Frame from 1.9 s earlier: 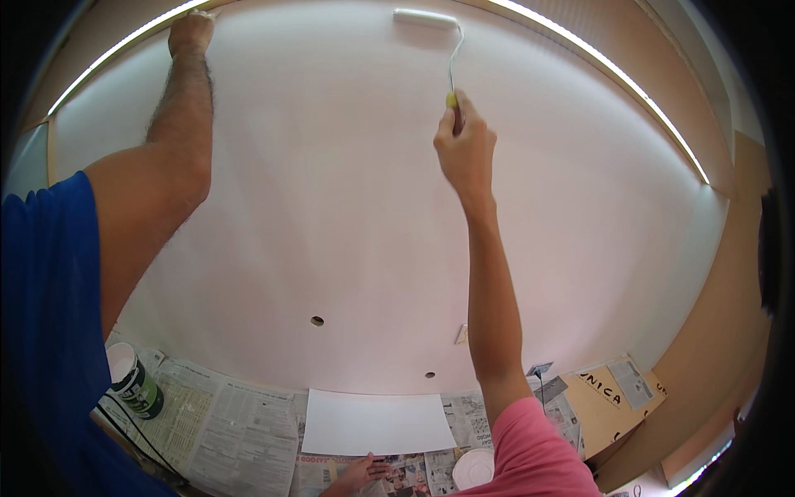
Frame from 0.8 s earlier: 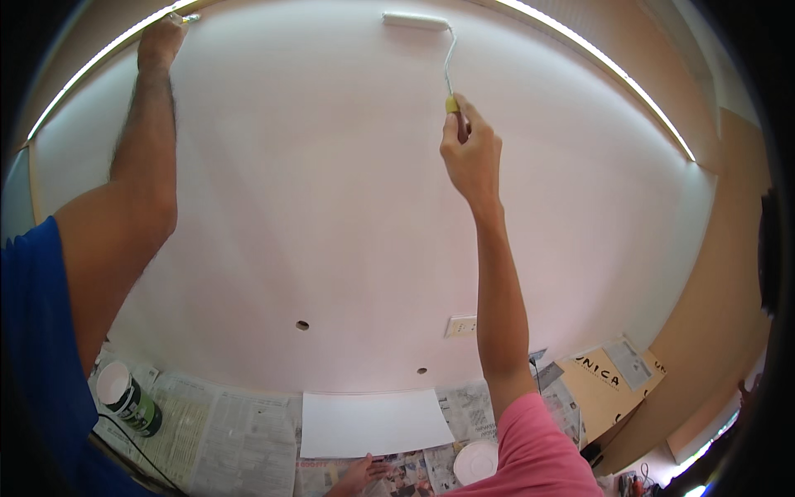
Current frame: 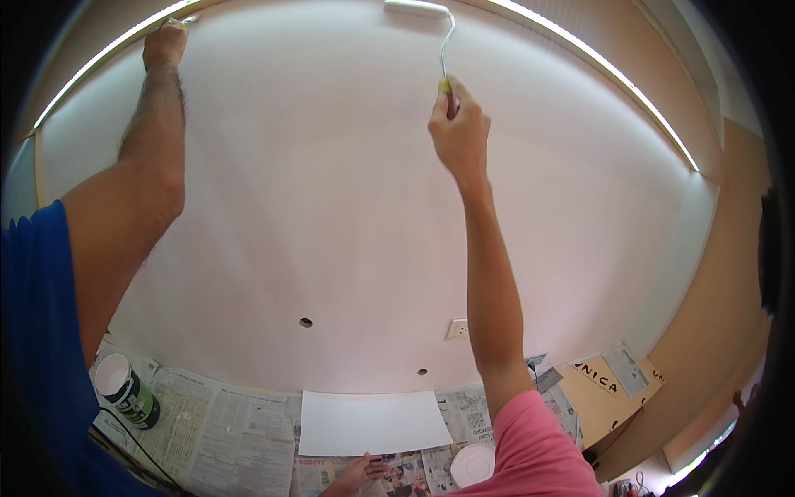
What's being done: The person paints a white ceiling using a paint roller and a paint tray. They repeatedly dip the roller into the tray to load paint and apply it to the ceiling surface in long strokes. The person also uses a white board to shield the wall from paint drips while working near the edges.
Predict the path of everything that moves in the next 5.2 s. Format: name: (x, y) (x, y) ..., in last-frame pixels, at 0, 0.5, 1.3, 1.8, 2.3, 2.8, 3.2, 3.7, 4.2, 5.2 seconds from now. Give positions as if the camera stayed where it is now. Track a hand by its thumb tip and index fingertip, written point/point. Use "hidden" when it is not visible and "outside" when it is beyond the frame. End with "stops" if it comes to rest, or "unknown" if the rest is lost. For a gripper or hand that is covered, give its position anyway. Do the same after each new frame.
small paint roller with red and yellow handle: (442, 52) (427, 77) (414, 45) (412, 77) (414, 60) (413, 39) (411, 160) (447, 187) (448, 45) (415, 204)
right hand: (444, 99)/(449, 80) (432, 132)/(436, 112) (414, 91)/(420, 72) (412, 131)/(419, 108) (415, 112)/(420, 91) (412, 81)/(419, 63) (409, 229)/(417, 199) (447, 246)/(455, 221) (449, 87)/(455, 73) (409, 272)/(421, 241)

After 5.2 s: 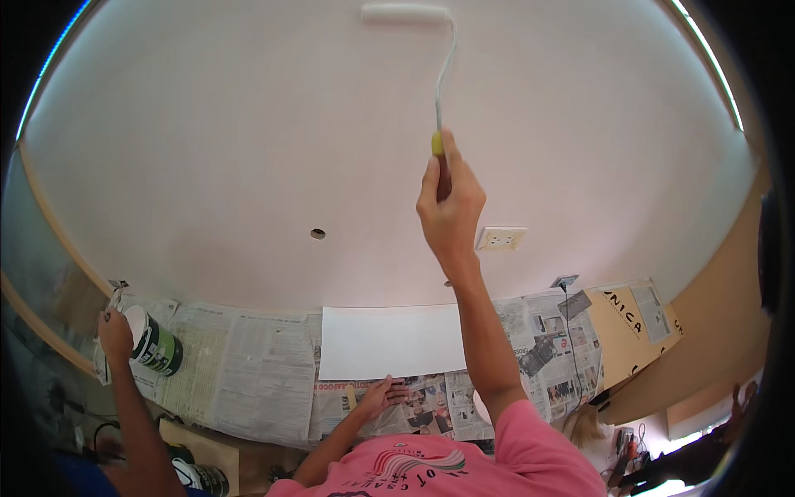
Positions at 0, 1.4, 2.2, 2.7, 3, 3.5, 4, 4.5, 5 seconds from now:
small paint roller with red and yellow handle: (439, 88) (419, 73) (412, 222) (465, 113) (443, 228) (444, 175) (432, 233) (431, 246) (429, 187)
right hand: (434, 170)/(447, 132) (421, 154)/(431, 116) (409, 280)/(418, 252) (460, 183)/(470, 152) (437, 286)/(446, 260) (436, 244)/(447, 213) (426, 292)/(434, 268) (425, 301)/(433, 278) (421, 251)/(432, 223)

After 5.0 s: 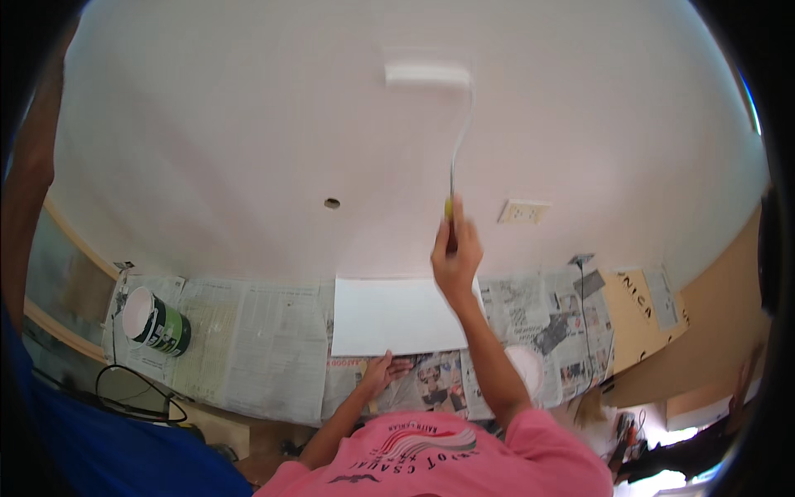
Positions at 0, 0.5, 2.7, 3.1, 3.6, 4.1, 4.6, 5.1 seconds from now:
small paint roller with red and yellow handle: (455, 155) (419, 192) outside (496, 80) (499, 91) (486, 136) (447, 265) (448, 264)
right hand: (445, 223)/(458, 194) (414, 250)/(422, 227) outside (491, 156)/(501, 128) (492, 164)/(506, 133) (478, 206)/(490, 177) (440, 314)/(448, 293) (442, 308)/(452, 287)

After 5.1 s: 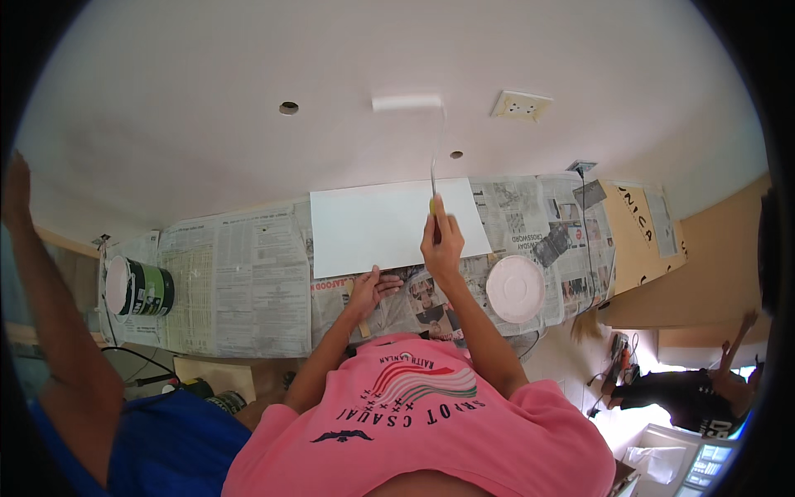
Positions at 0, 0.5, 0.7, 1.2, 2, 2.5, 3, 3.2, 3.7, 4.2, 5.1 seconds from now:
small paint roller with red and yellow handle: (434, 164) (432, 165) (433, 154) (447, 2) (412, 33) (370, 145) (366, 153) (388, 133) (419, 177) (420, 150) (436, 198)
right hand: (431, 215)/(440, 191) (428, 217)/(436, 194) (430, 210)/(437, 186) (434, 74)/(452, 34) (408, 118)/(416, 80) (375, 206)/(377, 178) (371, 211)/(373, 183) (388, 200)/(394, 171) (419, 231)/(424, 206) (418, 212)/(424, 187) (437, 245)/(442, 223)

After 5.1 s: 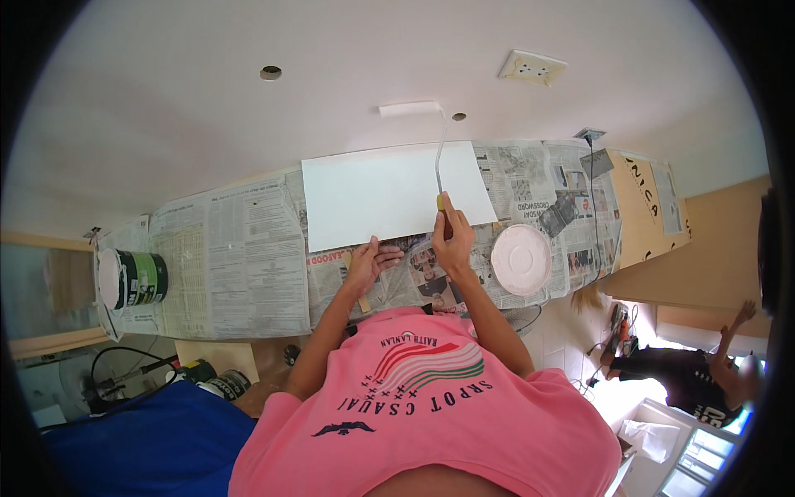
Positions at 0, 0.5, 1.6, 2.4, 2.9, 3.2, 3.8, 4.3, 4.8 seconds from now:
small paint roller with red and yellow handle: (437, 163) (436, 145) (435, 127) (427, 174) (428, 170) (423, 172) (456, 101) (452, 140) (440, 164)
right hand: (440, 213)/(445, 190) (436, 204)/(442, 177) (437, 197)/(443, 169) (439, 216)/(440, 196) (436, 219)/(438, 200) (430, 219)/(432, 198) (457, 175)/(466, 141) (455, 213)/(461, 184) (444, 217)/(448, 194)

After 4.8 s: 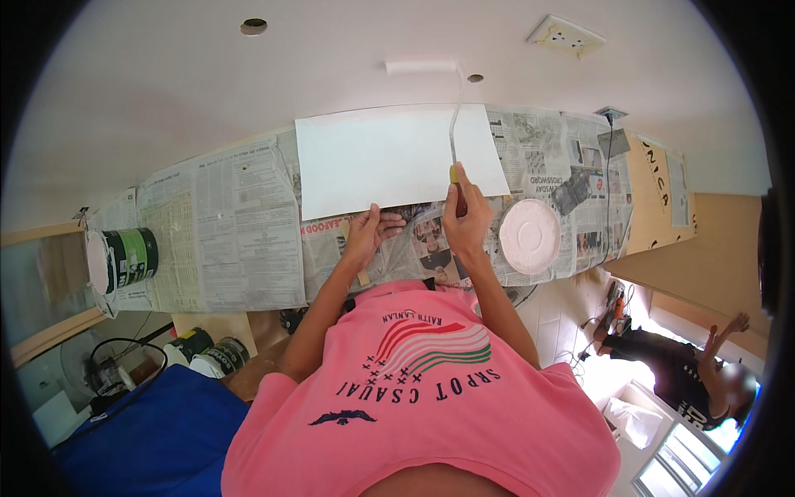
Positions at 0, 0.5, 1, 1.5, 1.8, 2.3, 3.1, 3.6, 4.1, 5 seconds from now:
small paint roller with red and yellow handle: (452, 129) (449, 135) (443, 142) (447, 138) (449, 108) (435, 69) (411, 117) (411, 35) hidden hidden
left hand: (372, 204)/(392, 214) (373, 204)/(392, 214) (374, 203)/(394, 214) (374, 202)/(394, 215) (374, 202)/(394, 214) (374, 203)/(394, 213) (375, 204)/(395, 210) (375, 203)/(395, 210) (378, 197)/(394, 200) (66, 302)/(60, 302)
right hand: (453, 188)/(459, 163) (455, 193)/(458, 170) (451, 187)/(454, 167) (451, 192)/(457, 167) (449, 177)/(456, 150) (427, 149)/(437, 115) (412, 188)/(418, 159) (405, 122)/(414, 87) outside unknown

